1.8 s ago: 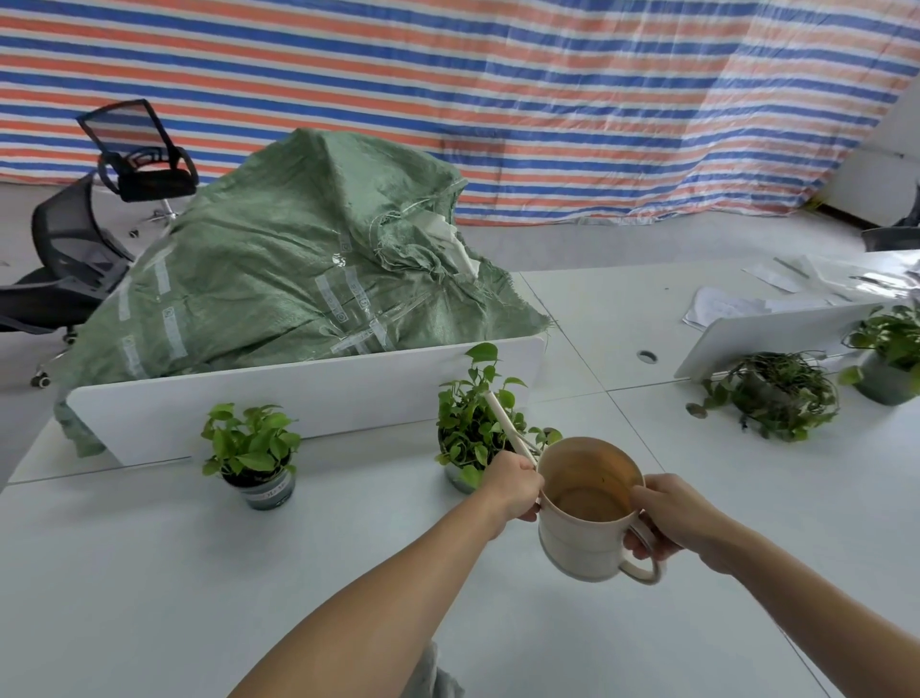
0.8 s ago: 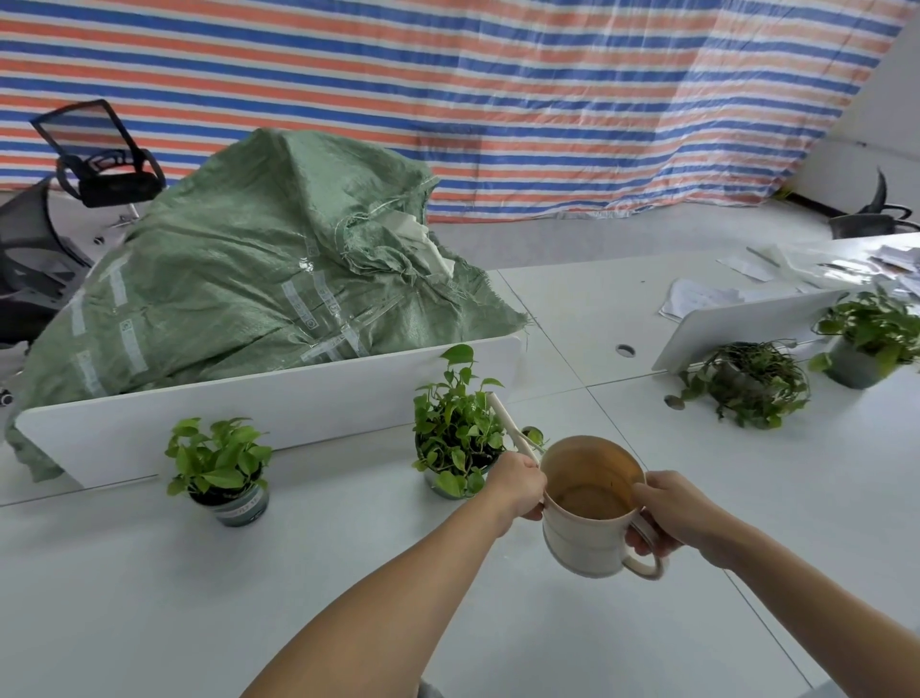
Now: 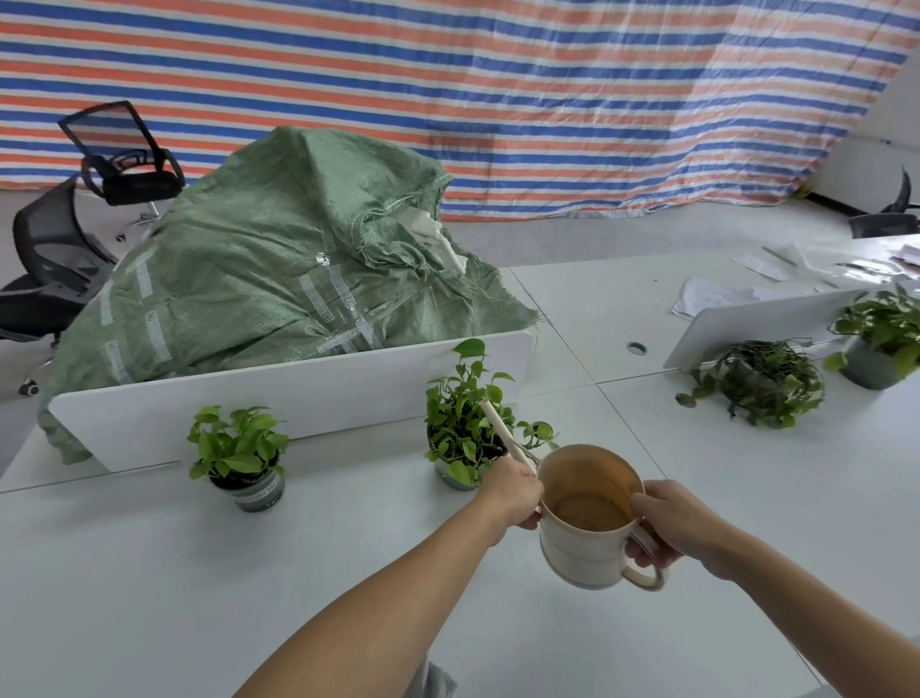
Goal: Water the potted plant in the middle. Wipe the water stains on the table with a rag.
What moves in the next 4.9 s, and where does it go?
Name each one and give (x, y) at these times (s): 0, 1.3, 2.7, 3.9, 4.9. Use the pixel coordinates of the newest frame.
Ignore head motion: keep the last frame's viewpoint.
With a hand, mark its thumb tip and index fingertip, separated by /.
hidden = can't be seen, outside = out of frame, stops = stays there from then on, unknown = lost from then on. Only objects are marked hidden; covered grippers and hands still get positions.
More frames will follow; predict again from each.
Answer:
beige watering can: (588, 514) (590, 506) (589, 529) (712, 485) (708, 479)
left hand: (534, 487)/(542, 488) (537, 481)/(544, 484) (532, 498)/(539, 502) (644, 551)/(627, 543) (566, 561)/(579, 567)
right hand: (642, 512)/(630, 527) (643, 499)/(632, 515) (642, 527)/(628, 542) (782, 489)/(771, 496) (709, 457)/(702, 458)

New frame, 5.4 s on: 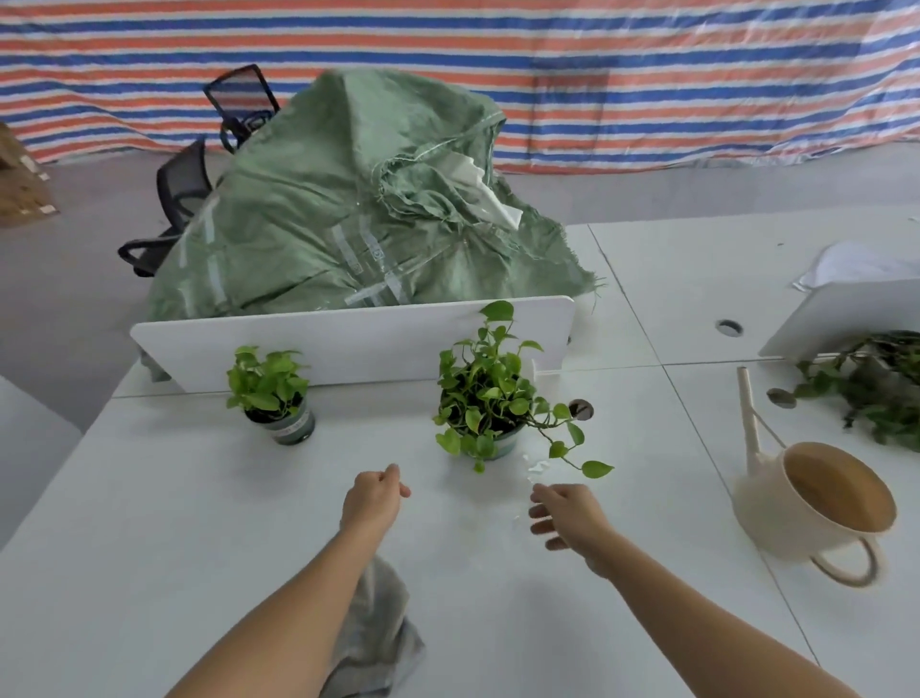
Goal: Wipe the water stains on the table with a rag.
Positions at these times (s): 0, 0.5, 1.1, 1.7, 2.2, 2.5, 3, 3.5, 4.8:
leafy trailing plant in green pot: (489, 400) (489, 400) (476, 396) (474, 378) stops
gray rag: (371, 638) (371, 638) (371, 638) (371, 638) (335, 642) outside (460, 616) (471, 517) (558, 415)
left hand: (391, 469)/(408, 497) (427, 358)/(444, 378) (425, 396)/(452, 427) (407, 422)/(421, 440) (233, 603)/(235, 641) (273, 634)/(273, 632) (311, 623)/(300, 599) (288, 630)/(268, 612) (398, 551)/(373, 537)
right hand: (539, 489)/(531, 508) (518, 432)/(511, 432) (531, 382)/(510, 400) (552, 392)/(539, 405) (335, 651)/(333, 627) outside (403, 662)/(436, 579) (426, 530)/(452, 484) (513, 414)/(526, 399)

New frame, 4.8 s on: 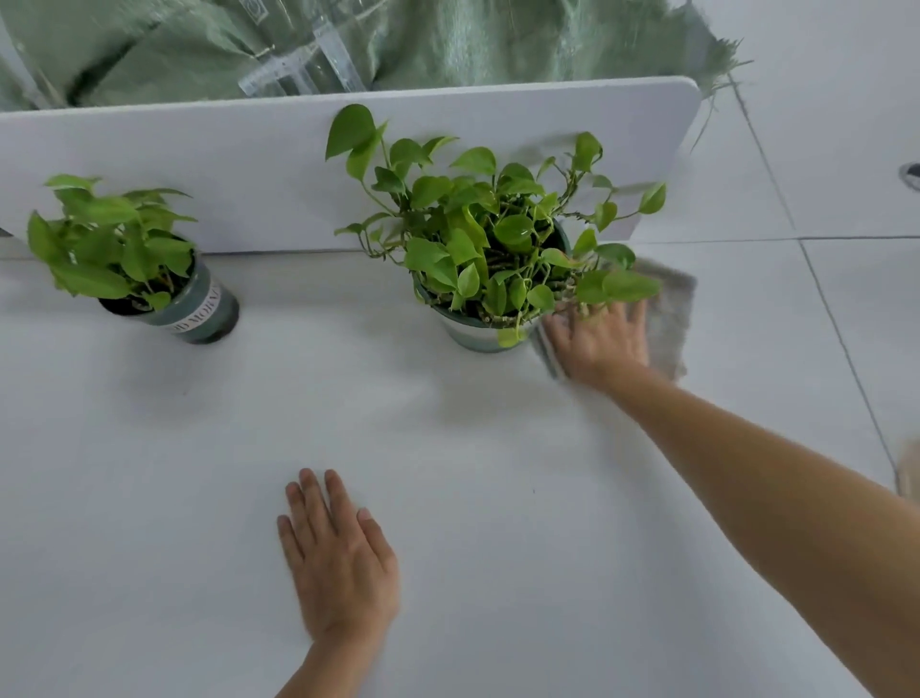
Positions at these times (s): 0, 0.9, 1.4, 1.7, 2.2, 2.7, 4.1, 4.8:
gray rag: (625, 319) (627, 442) (562, 457) (775, 443) (600, 556) outside (326, 673) (276, 516)
left hand: (356, 516)/(324, 486) (358, 517)/(326, 487) (360, 517)/(326, 484) (360, 517)/(325, 482) (362, 519)/(326, 479) (354, 510)/(332, 470) (126, 522)/(114, 491) (129, 528)/(116, 495)
right hand: (549, 312)/(570, 287) (587, 456)/(574, 395) (486, 483)/(492, 413) (706, 434)/(717, 377) (541, 595)/(526, 520) (523, 642)/(546, 561) (299, 621)/(336, 534) (265, 532)/(277, 461)

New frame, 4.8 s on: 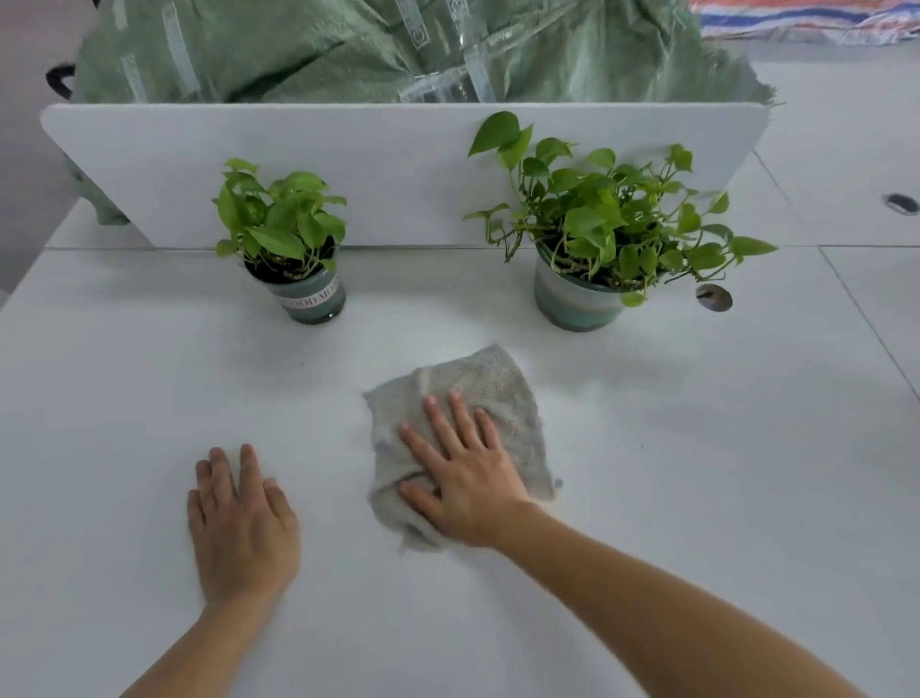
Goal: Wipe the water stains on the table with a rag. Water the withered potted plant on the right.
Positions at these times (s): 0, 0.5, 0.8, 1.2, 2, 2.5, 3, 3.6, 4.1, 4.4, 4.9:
gray rag: (457, 443) (462, 369) (459, 296) (470, 307) outside outside outside outside outside outside outside
left hand: (265, 487)/(238, 461) (263, 484)/(237, 457) (260, 484)/(235, 456) (264, 477)/(240, 450) (377, 605)/(370, 541) outside/(713, 624) (813, 622)/(775, 593) outside outside outside outside
right hand: (404, 484)/(403, 423) (426, 377)/(427, 329) (415, 295)/(444, 267) (438, 311)/(464, 280) outside/(630, 638) (880, 675)/(823, 552) outside/(889, 532) outside outside outside outside

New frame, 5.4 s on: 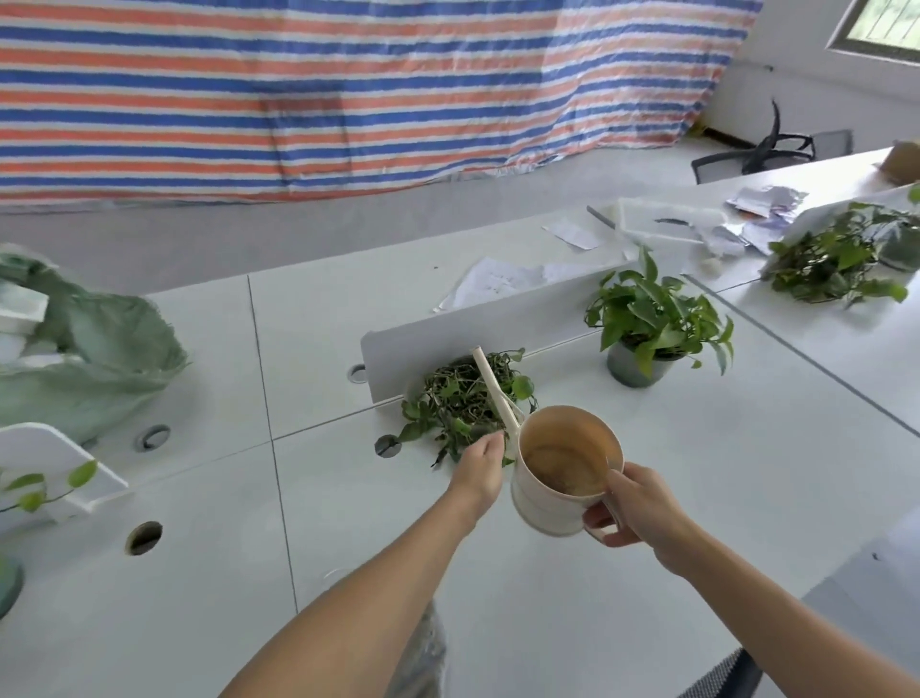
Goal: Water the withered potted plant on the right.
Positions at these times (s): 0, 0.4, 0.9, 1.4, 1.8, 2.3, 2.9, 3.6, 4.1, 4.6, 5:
beige watering can: (563, 468) (591, 447) (599, 437) (607, 449) (606, 438) (595, 436) (621, 462) (636, 426) (603, 419) (625, 451) (637, 433)
left hand: (497, 433)/(511, 432) (536, 417)/(559, 432) (549, 413)/(565, 429) (554, 425)/(569, 438) (553, 411)/(569, 425) (540, 410)/(556, 424) (565, 433)/(581, 449) (580, 398)/(598, 411) (550, 393)/(569, 405) (567, 425)/(584, 437) (582, 409)/(599, 418)
right hand: (606, 484)/(590, 495) (635, 446)/(622, 463) (651, 435)/(641, 450) (658, 447)/(644, 452) (654, 432)/(645, 434) (643, 431)/(631, 443) (678, 457)/(667, 473) (689, 421)/(681, 428) (655, 410)/(645, 426) (679, 442)/(669, 457) (691, 424)/(682, 431)

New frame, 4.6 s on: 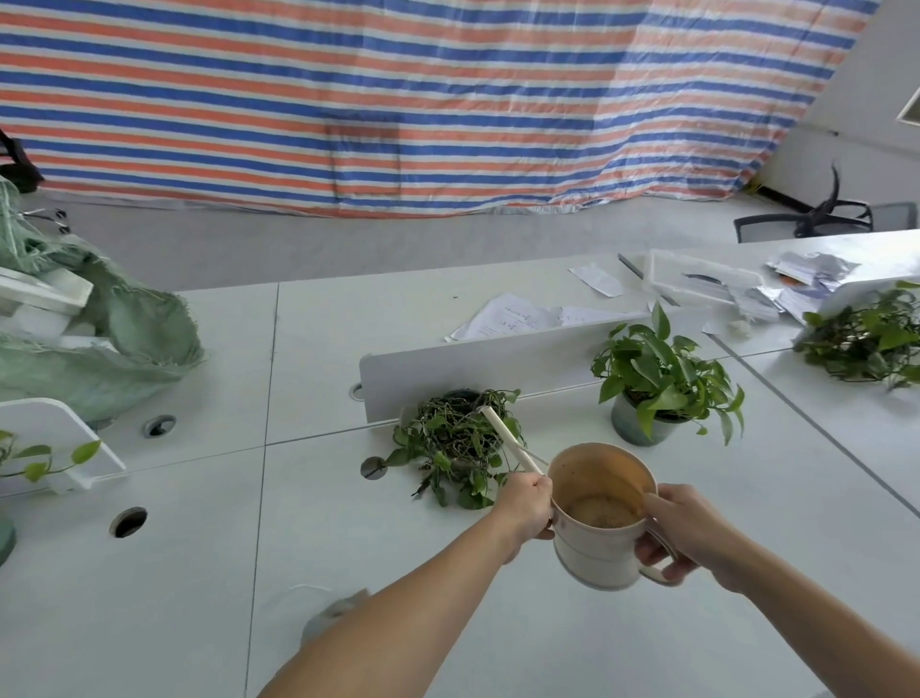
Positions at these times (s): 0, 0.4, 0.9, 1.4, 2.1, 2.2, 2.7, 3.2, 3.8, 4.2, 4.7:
beige watering can: (601, 514) (617, 496) (595, 477) (595, 505) (612, 490) (606, 484) (589, 498) (612, 510) (603, 483) (595, 516) (667, 536)
left hand: (542, 477)/(559, 492) (561, 462)/(578, 475) (540, 446)/(559, 458) (539, 469)/(555, 484) (555, 456)/(573, 466) (551, 451)/(569, 462) (533, 462)/(549, 476) (553, 474)/(564, 483) (548, 450)/(561, 461) (543, 478)/(560, 491) (560, 536)/(576, 549)
right hand: (654, 514)/(641, 528) (669, 497)/(658, 503) (642, 474)/(630, 487) (645, 499)/(635, 518) (661, 486)/(649, 501) (655, 480)/(645, 494) (639, 490)/(630, 511) (663, 501)/(653, 517) (653, 479)/(642, 496) (643, 522)/(627, 531) (707, 553)/(695, 560)

